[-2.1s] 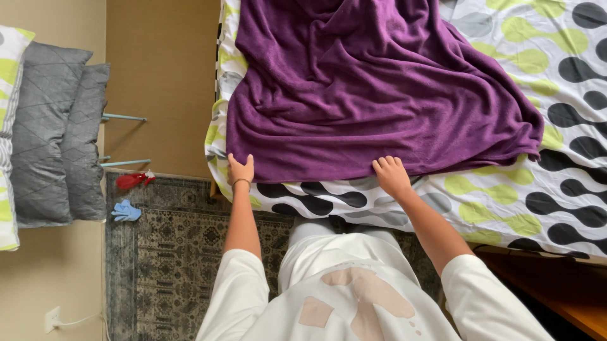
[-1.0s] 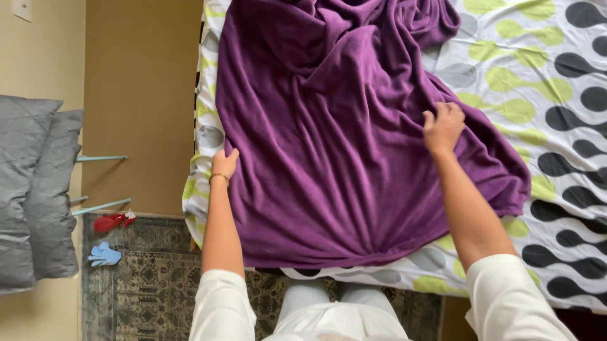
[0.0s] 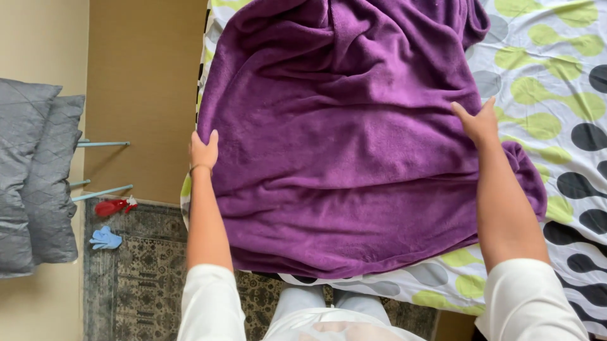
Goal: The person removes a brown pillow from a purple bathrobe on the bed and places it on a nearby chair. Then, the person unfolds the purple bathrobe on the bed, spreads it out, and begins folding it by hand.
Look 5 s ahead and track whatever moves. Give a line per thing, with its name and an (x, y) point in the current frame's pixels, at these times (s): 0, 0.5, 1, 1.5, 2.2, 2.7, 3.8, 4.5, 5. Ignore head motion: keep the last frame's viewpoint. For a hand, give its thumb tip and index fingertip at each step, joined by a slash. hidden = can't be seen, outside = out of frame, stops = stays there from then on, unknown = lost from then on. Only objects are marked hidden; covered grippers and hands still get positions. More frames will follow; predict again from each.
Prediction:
purple fleece bathrobe: (351, 142) (335, 151) (330, 155) (331, 149) (328, 149) (321, 150) (305, 162) (318, 146) (309, 146)
left hand: (214, 134)/(200, 134) (210, 149)/(205, 153) (318, 133)/(308, 133) (312, 124)/(305, 122) (350, 123)/(331, 120) (327, 148)/(318, 148) (299, 199)/(285, 201) (311, 193)/(311, 190) (300, 140)/(291, 143)
right hand: (453, 107)/(492, 104) (410, 140)/(418, 129) (359, 181)/(358, 162) (391, 133)/(393, 132) (344, 186)/(339, 188) (345, 192)/(342, 192) (324, 235)/(314, 220) (378, 123)/(382, 125) (351, 139)/(344, 124)

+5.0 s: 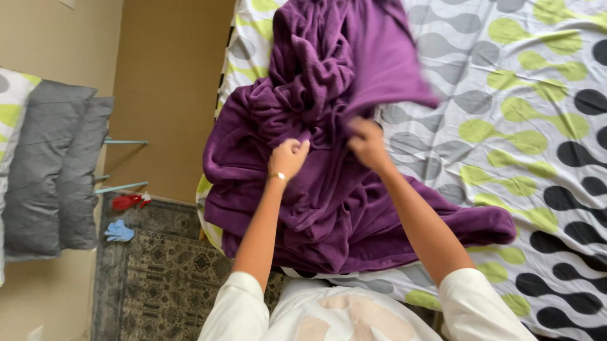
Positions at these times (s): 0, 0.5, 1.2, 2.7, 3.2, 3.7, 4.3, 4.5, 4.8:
purple fleece bathrobe: (318, 152) (313, 158) (317, 157) (312, 159) (315, 162) (313, 161) (320, 164) (318, 163) (312, 172)
left hand: (309, 145)/(301, 149) (320, 136)/(319, 136) (317, 132)/(306, 141) (318, 157)/(298, 148) (291, 200)/(284, 191) (318, 132)/(313, 125) (331, 149)/(331, 145) (339, 152)/(340, 142) (354, 155)/(360, 125)
right hand: (357, 145)/(351, 132) (337, 158)/(346, 129) (401, 114)/(405, 113) (308, 204)/(306, 200) (340, 144)/(355, 132) (326, 195)/(328, 187) (366, 131)/(381, 123) (356, 136)/(357, 128) (375, 161)/(367, 159)

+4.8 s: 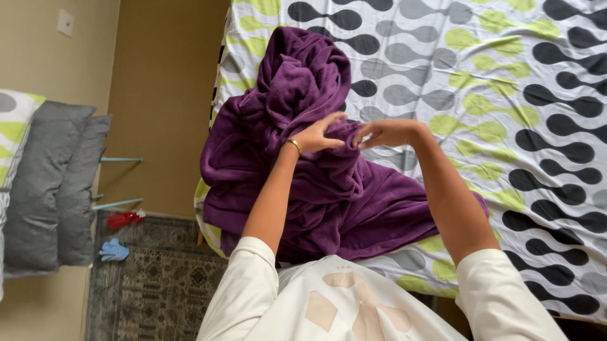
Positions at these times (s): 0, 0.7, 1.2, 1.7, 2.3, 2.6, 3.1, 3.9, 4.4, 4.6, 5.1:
purple fleece bathrobe: (303, 161) (316, 175) (313, 169) (315, 165) (306, 155) (309, 153) (309, 152) (315, 149) (314, 148) (311, 155) (318, 166)
left hand: (343, 145)/(347, 118) (369, 65)/(371, 59) (299, 102)/(292, 100) (300, 123)/(296, 123) (361, 116)/(358, 125) (378, 60)/(386, 65) (338, 96)/(333, 96) (331, 106)/(330, 102) (340, 125)/(336, 131) (329, 122)/(328, 126) (352, 144)/(348, 128)
right hand: (362, 147)/(354, 146) (411, 83)/(415, 73) (415, 111)/(417, 127) (582, 5)/(574, 18) (354, 139)/(353, 136) (370, 133)/(369, 132) (360, 134)/(358, 130) (389, 111)/(386, 112) (373, 117)/(371, 123) (366, 130)/(364, 130) (395, 119)/(396, 123)

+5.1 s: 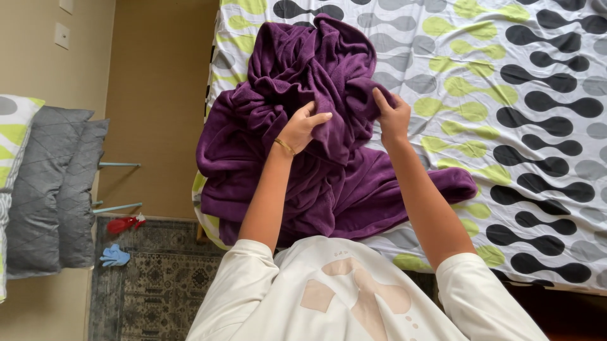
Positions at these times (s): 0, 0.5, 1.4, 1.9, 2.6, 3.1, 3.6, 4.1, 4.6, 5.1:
purple fleece bathrobe: (303, 142) (303, 156) (298, 165) (293, 153) (296, 131) (295, 124) (297, 130) (297, 138) (303, 148) (307, 155)
left hand: (334, 116)/(330, 103) (325, 133)/(315, 116) (340, 144)/(339, 137) (322, 138)/(335, 125) (320, 108)/(310, 111) (294, 62)/(288, 53) (232, 48)/(223, 44) (160, 60)/(170, 73) (175, 118)/(174, 120) (212, 116)/(210, 110)
right hand: (372, 90)/(375, 95) (356, 122)/(356, 115) (341, 154)/(339, 144) (351, 142)/(347, 136) (362, 117)/(358, 111) (337, 133)/(337, 131) (357, 116)/(361, 120) (425, 109)/(429, 101) (443, 136)/(450, 130) (416, 131)/(415, 118)

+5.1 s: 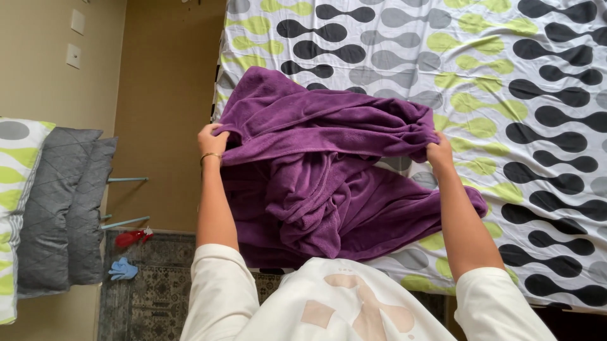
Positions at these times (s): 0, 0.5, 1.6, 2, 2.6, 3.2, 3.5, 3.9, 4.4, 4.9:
purple fleece bathrobe: (318, 170) (320, 168) (317, 128) (317, 138) (311, 143) (316, 137) (320, 142) (320, 146) (316, 146) (324, 139)
left hand: (223, 134)/(221, 128) (169, 136)/(164, 130) outside (293, 119)/(287, 116) (328, 169)/(312, 161) (351, 70)/(351, 82) (368, 76)/(363, 76) (362, 154)/(343, 156) (360, 149)/(352, 147) (383, 55)/(364, 49)
right hand: (428, 146)/(427, 132) (488, 138)/(496, 129) outside (347, 133)/(358, 143) (336, 158)/(342, 161) (384, 86)/(381, 84) (376, 96)/(379, 96) (376, 163)/(396, 157) (360, 174)/(365, 178) (393, 82)/(410, 60)

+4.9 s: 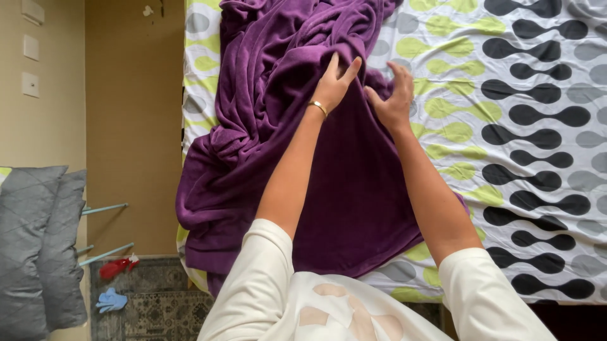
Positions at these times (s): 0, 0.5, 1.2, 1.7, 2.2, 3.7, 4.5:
purple fleece bathrobe: (303, 156) (316, 159) (317, 175) (320, 179) (308, 185) (310, 177) (310, 172)
left hand: (358, 66)/(338, 57) (309, 180)/(307, 178) (315, 246)/(306, 233) (312, 244)/(308, 242) (302, 223)/(295, 223) (284, 205)/(281, 206) (252, 154)/(238, 147)
right hand: (371, 90)/(387, 67) (404, 175)/(415, 166) (353, 227)/(355, 208) (374, 229)/(377, 224) (360, 218)/(364, 218) (362, 206)/(366, 204) (363, 160)/(378, 151)

